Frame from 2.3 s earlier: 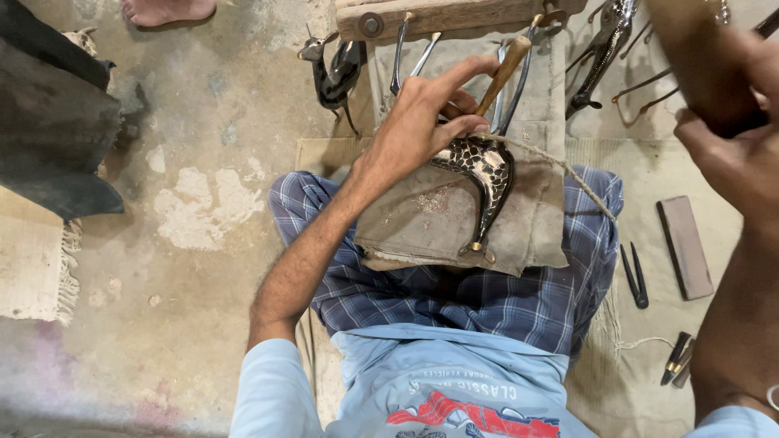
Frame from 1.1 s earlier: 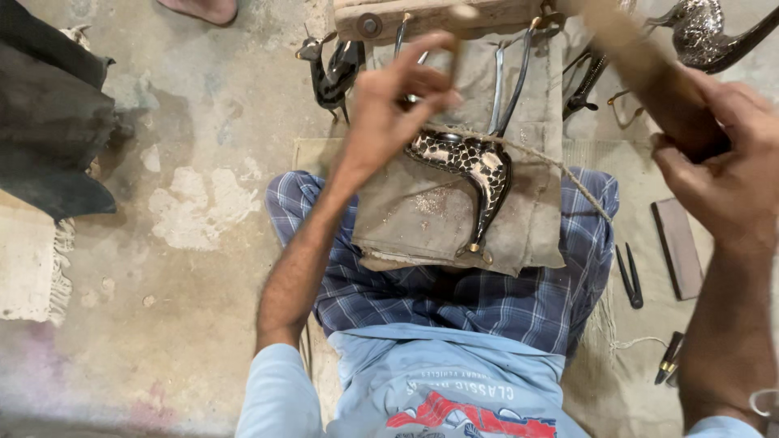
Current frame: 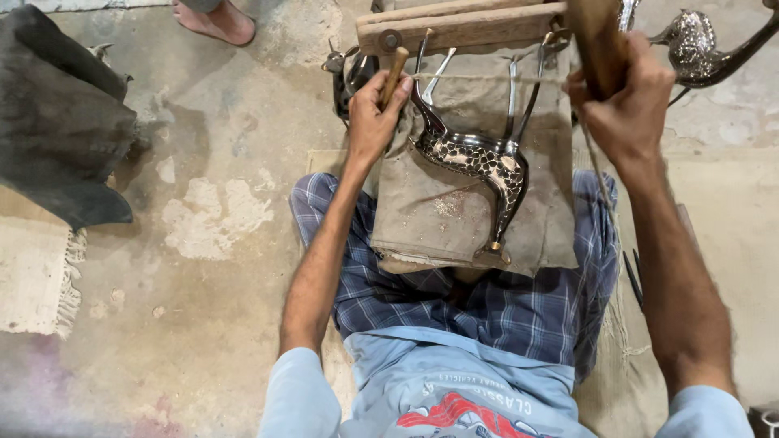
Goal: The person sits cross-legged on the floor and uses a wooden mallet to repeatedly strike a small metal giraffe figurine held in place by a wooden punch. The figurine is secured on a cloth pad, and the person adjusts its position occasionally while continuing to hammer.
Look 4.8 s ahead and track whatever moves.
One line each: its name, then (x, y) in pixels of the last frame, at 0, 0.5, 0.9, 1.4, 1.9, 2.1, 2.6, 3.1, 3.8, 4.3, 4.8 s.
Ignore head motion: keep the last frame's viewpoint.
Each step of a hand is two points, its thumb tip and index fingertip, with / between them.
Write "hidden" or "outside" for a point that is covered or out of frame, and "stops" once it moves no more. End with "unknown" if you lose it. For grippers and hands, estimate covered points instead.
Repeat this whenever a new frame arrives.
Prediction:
wooden mallet stick: (599, 43) (536, 193) (504, 232) (589, 152) (586, 126) (615, 118) (601, 100) (586, 33) (477, 42) stops
small brown punch: (393, 77) (397, 131) (397, 148) (401, 140) (392, 147) (364, 120) (413, 113) stops
black patterned metal giraffe figurine: (489, 162) (479, 166) (483, 185) stops
thin twine rope: (523, 79) (523, 150) (522, 167) (514, 146) (507, 138) (511, 145) stops
left hand: (408, 83)/(408, 86) (410, 140)/(411, 140) (410, 161)/(403, 159) (413, 152)/(416, 136) (409, 160)/(404, 161) (379, 134)/(384, 125) (433, 141)/(404, 97) (434, 145)/(411, 107) stops
right hand: (586, 76)/(598, 58) (539, 247)/(517, 193) (527, 288)/(494, 242) (584, 207)/(565, 143) (569, 182)/(561, 139) (582, 178)/(593, 137) (560, 159)/(569, 130) (564, 71)/(591, 35) (540, 36)/(560, 36) (572, 39)/(569, 32) (579, 41)/(579, 31)

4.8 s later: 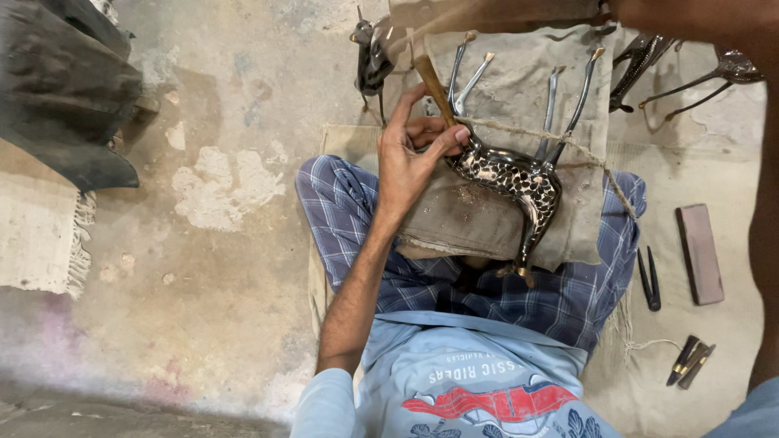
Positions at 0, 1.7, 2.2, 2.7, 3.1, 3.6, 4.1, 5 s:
wooden mallet stick: (511, 12) (511, 15) (513, 18) (514, 20) (495, 16) (514, 24) (526, 32) (673, 21)
small brown punch: (437, 94) (443, 97) (433, 107) (432, 107) (431, 111) (436, 115) (437, 116) (468, 80)
left hand: (459, 131)/(430, 85) (462, 140)/(436, 91) (457, 141)/(430, 97) (457, 143)/(430, 101) (455, 143)/(428, 99) (457, 144)/(430, 100) (456, 146)/(435, 102) (472, 121)/(465, 71)

